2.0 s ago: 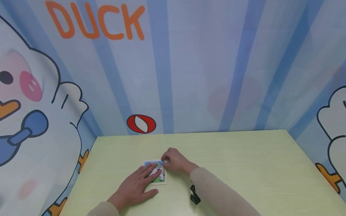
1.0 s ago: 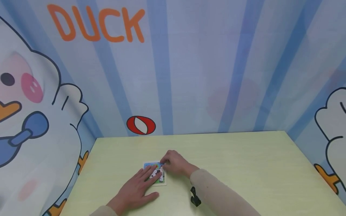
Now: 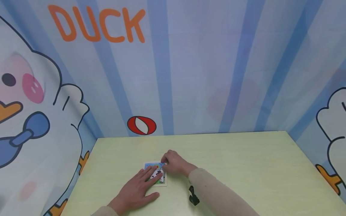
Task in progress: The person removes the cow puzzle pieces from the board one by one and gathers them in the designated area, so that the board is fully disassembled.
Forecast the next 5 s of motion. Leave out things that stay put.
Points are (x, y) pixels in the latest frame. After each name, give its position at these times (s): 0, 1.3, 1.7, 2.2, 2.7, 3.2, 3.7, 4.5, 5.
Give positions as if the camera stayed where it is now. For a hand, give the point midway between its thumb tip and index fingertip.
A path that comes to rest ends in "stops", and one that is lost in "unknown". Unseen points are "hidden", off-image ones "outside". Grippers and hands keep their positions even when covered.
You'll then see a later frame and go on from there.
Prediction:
right hand: (164, 161) (163, 160) (163, 160) (162, 160) (154, 157) (152, 160) stops

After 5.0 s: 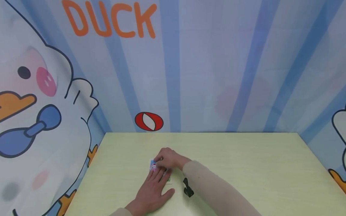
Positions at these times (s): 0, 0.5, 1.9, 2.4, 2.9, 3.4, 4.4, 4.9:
blue puzzle corner piece with cow's head: (154, 163) (154, 163) (154, 163) (153, 163) (153, 163) (153, 162) (176, 152) (189, 156)
right hand: (157, 158) (157, 158) (156, 157) (156, 157) (155, 156) (155, 156) (177, 146) (189, 149)

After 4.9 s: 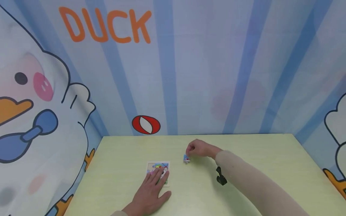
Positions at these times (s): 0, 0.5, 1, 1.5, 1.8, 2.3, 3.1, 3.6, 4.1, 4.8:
right hand: (186, 151) (187, 152) (187, 153) (187, 153) (187, 155) (184, 151) (162, 154) (158, 157) (157, 160) (156, 161)

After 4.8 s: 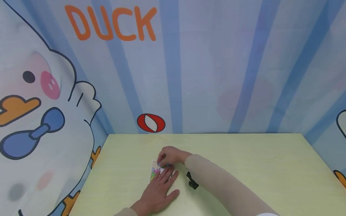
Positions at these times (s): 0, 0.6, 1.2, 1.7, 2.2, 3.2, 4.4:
blue and yellow puzzle edge piece: (162, 165) (161, 165) (161, 164) (162, 165) (162, 165) (185, 156) (203, 160)
right hand: (160, 160) (160, 160) (161, 159) (162, 157) (162, 157) (183, 150) (200, 152)

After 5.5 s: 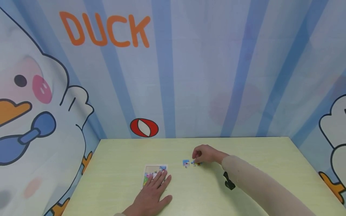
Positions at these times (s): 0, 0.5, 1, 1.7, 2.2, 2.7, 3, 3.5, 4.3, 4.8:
right hand: (192, 156) (193, 157) (188, 154) (169, 156) (162, 160) (161, 164) stops

